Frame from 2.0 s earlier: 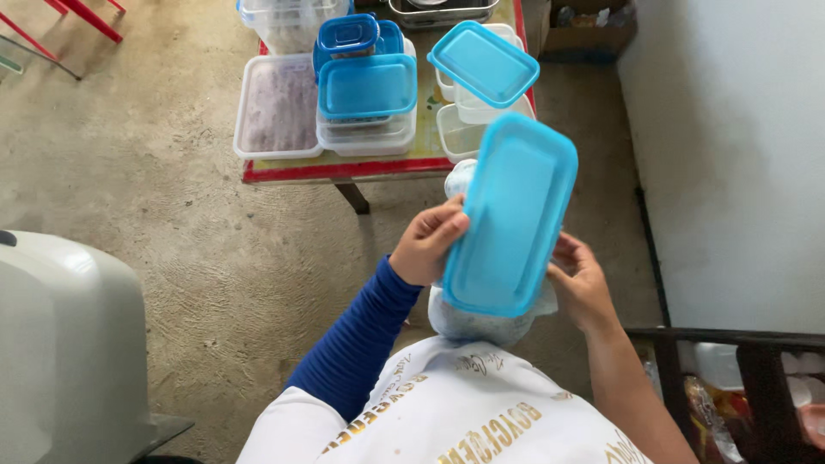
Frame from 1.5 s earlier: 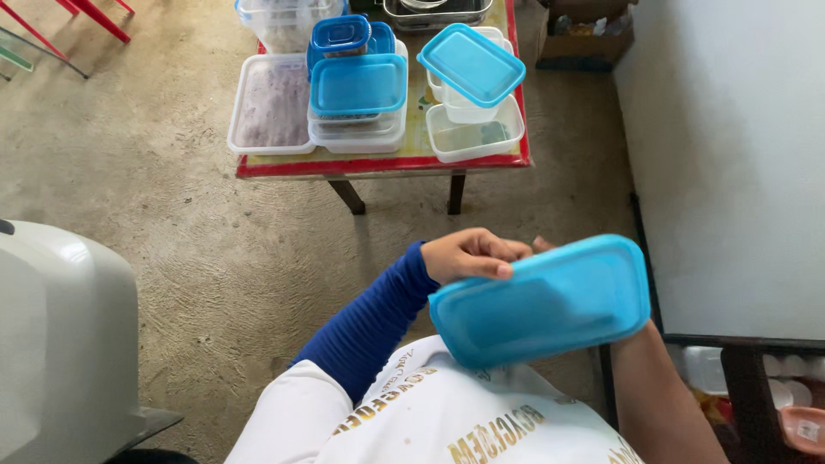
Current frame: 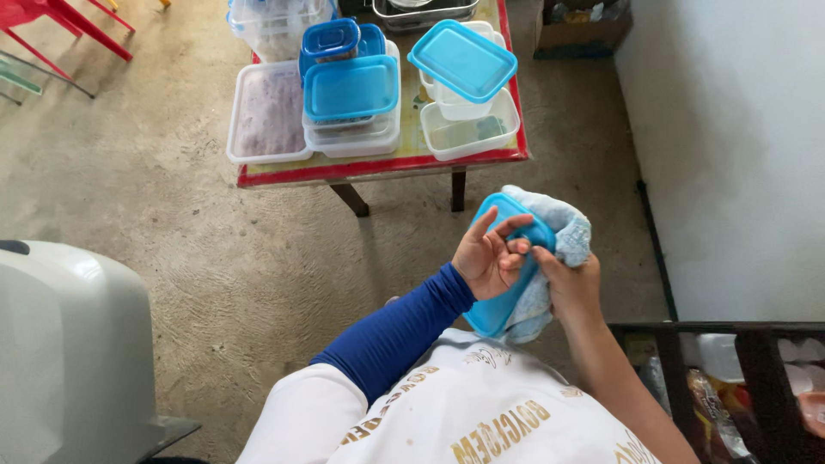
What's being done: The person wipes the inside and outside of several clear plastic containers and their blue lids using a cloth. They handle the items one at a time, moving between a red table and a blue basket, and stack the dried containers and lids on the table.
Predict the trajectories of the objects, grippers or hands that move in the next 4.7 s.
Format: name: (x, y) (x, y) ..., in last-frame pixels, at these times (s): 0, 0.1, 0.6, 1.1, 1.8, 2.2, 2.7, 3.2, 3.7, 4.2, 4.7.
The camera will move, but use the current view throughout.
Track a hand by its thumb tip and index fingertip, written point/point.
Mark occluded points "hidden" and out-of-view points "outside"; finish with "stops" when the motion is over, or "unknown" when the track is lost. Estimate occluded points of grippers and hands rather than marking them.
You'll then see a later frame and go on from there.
light blue rectangular lid: (505, 264) (503, 256) (504, 186) (539, 206) (494, 233) (535, 169) (574, 197) (547, 251) (545, 237) (546, 245) (563, 251)
pale blue cloth: (552, 251) (565, 259) (584, 208) (621, 190) (573, 150) (557, 235) (613, 292) (603, 325) (609, 257) (595, 241) (596, 275)
left hand: (492, 209)/(529, 219) (498, 208)/(532, 222) (492, 190)/(519, 181) (503, 218)/(516, 176) (514, 228)/(524, 181) (529, 265)/(534, 188) (474, 197)/(458, 149) (479, 257)/(502, 238) (513, 283)/(527, 242) (524, 291)/(541, 254) (520, 300)/(557, 245)
right hand: (538, 249)/(543, 240) (560, 241)/(568, 232) (508, 279)/(519, 256) (552, 209)/(581, 167) (527, 252)/(537, 196) (539, 265)/(536, 222) (653, 222)/(660, 217) (631, 252)/(631, 252) (597, 216)/(610, 206) (569, 225)/(578, 212) (604, 214)/(631, 213)

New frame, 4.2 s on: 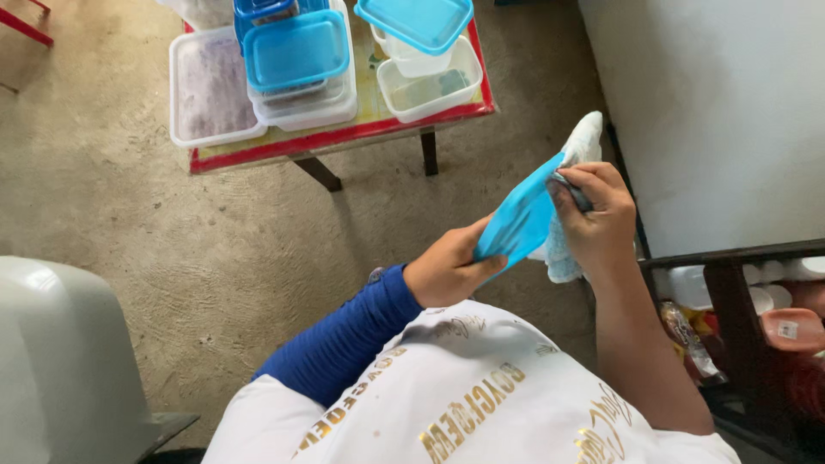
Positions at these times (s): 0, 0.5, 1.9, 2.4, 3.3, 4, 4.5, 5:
light blue rectangular lid: (521, 214) (538, 219) (531, 214) (514, 246) (571, 188) (633, 215) (584, 67) (585, 61)
pale blue cloth: (570, 206) (573, 241) (530, 239) (616, 210) (527, 227) (527, 228) (550, 212) (601, 154)
left hand: (503, 264)/(517, 224) (499, 273)/(531, 213) (517, 228)/(514, 209) (516, 252)/(512, 233) (525, 247)/(533, 228) (569, 270)/(610, 246) (532, 117)/(539, 94) (502, 53)/(510, 52)
right hand: (543, 192)/(551, 177) (577, 177)/(604, 174) (570, 181)/(570, 165) (517, 236)/(530, 207) (617, 174)/(595, 171) (643, 191)/(621, 182) (615, 161)/(611, 153) (632, 89)/(633, 92)

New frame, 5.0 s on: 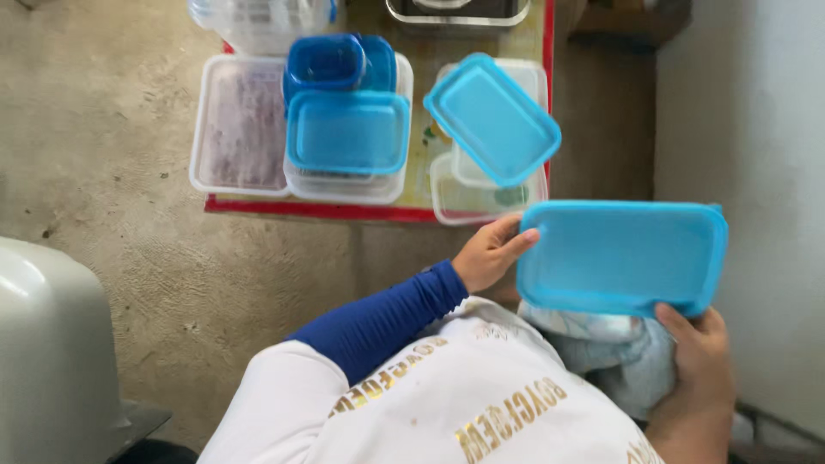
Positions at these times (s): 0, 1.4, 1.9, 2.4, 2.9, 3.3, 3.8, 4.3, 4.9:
light blue rectangular lid: (621, 258) (699, 100) (682, 132) (649, 138) (619, 173) (550, 175) (524, 182) (538, 167) hidden
pale blue cloth: (612, 351) (720, 194) (692, 223) (679, 227) (668, 243) (595, 241) (582, 245) (577, 235) (602, 225)
light blue rectangular lid: (492, 119) (484, 112) (494, 114) (501, 114) (493, 114) (490, 60) (466, 68) (485, 96) (513, 163)
clear plastic container: (480, 168) (519, 127) hidden hidden hidden (536, 72) (520, 80) (530, 156) hidden
left hand: (532, 229)/(542, 221) (434, 127)/(426, 117) (449, 120)/(441, 111) (463, 117)/(451, 107) (459, 112)/(454, 113) (447, 74)/(455, 74) (418, 78)/(425, 72) (431, 104)/(434, 95) (499, 136)/(502, 124)
right hand: (664, 301)/(663, 291) (777, 114)/(760, 114) (751, 152)/(739, 152) (718, 153)/(706, 141) (677, 186)/(669, 173) (593, 197)/(589, 187) (572, 199)/(570, 209) (566, 183)/(578, 188) (611, 157)/(597, 162)

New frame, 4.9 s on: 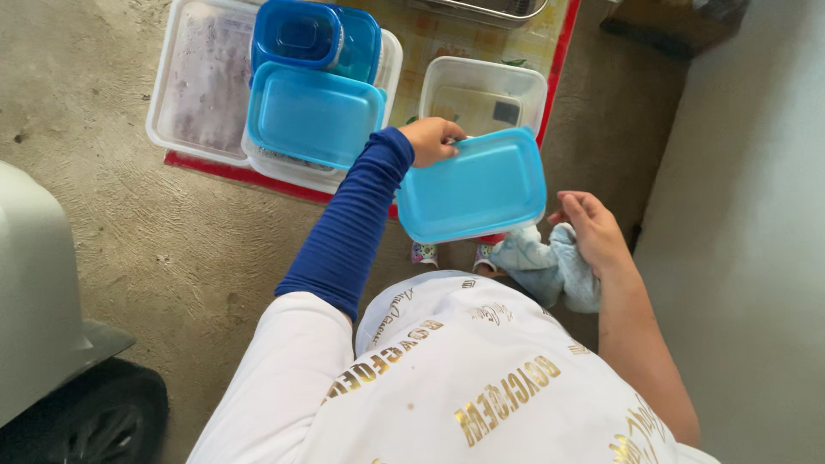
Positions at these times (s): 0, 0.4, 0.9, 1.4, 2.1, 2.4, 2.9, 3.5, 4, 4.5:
pale blue cloth: (548, 267) (536, 256) (534, 253) (532, 256) (531, 248) (528, 240) (526, 247) (638, 237) (672, 241) (657, 157)
light blue rectangular lid: (470, 186) (457, 192) (450, 195) (448, 199) (442, 193) (439, 195) (427, 201) (441, 236) stops
light blue rectangular lid: (316, 116) (316, 116) (316, 116) (316, 116) (316, 116) (316, 116) (316, 116) (316, 116) (283, 113) (386, 105)
left hand: (459, 155)/(467, 141) (412, 179)/(400, 150) (383, 205)/(371, 185) (386, 212)/(377, 186) (397, 200)/(375, 180) (440, 204)/(402, 156) (470, 218)/(457, 165) (396, 164)/(374, 141) (333, 141)/(317, 136) (359, 162)/(335, 132)
right hand: (569, 199)/(558, 199) (524, 198)/(528, 198) (510, 208)/(511, 210) (511, 211)/(514, 211) (511, 189)/(513, 197) (512, 170)/(517, 180) (511, 175)/(506, 187) (663, 167)/(657, 160) (742, 193)/(752, 181) (592, 172)/(643, 103)

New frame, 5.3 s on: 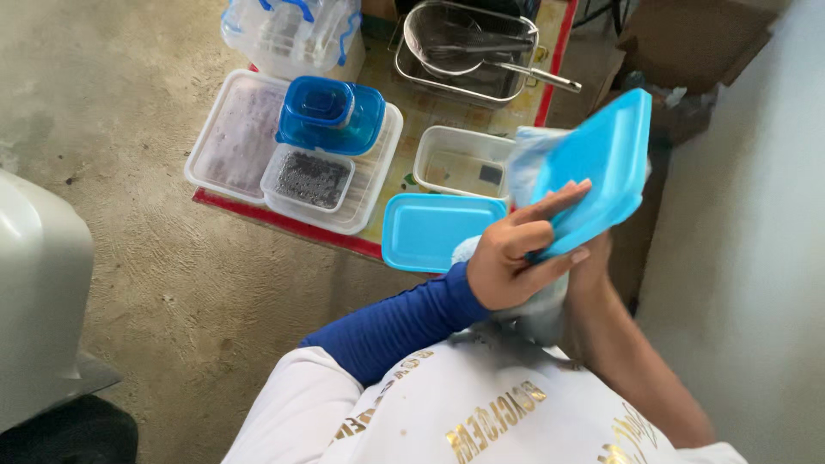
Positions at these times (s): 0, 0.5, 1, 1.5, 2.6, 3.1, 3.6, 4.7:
pale blue cloth: (535, 232) (612, 269) (656, 222) (592, 248) (534, 276) (562, 239) (568, 239) (536, 231)
light blue rectangular lid: (593, 174) (588, 163) (537, 180) (538, 185) (524, 133) (541, 175) (543, 180) (468, 160)
left hand: (572, 250)/(525, 245) (502, 169)/(483, 131) (477, 160)/(503, 165) (511, 184)/(529, 179) (462, 147)/(491, 136) (490, 184)/(518, 164) (503, 172)/(524, 172) (427, 131)/(423, 123)
right hand: (625, 176)/(586, 151) (646, 201)/(665, 173) (686, 181)/(686, 162) (560, 190)/(561, 158) (519, 245)/(514, 211) (539, 206)/(540, 165) (572, 183)/(587, 145) (510, 169)/(519, 167)

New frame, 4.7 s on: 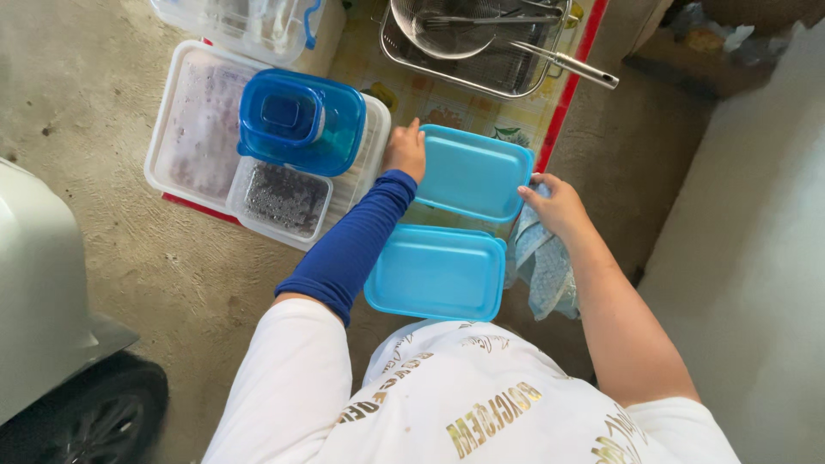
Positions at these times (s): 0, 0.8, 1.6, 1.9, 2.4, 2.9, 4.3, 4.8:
pale blue cloth: (544, 262) (585, 269) (543, 361) (537, 345) (499, 355) (425, 418) outside outside
light blue rectangular lid: (434, 272) (434, 272) hidden hidden hidden hidden outside outside
light blue rectangular lid: (469, 173) (532, 149) (440, 275) (422, 279) (394, 271) (388, 297) outside outside
left hand: (422, 131)/(417, 118) (447, 101)/(448, 81) (357, 253)/(359, 231) (335, 250)/(328, 222) (331, 249)/(357, 246) (354, 246)/(375, 245) outside outside
right hand: (519, 189)/(530, 180) (604, 190)/(608, 187) (513, 291)/(519, 284) (508, 285)/(507, 278) (481, 277)/(469, 277) (458, 353)/(460, 329) outside outside

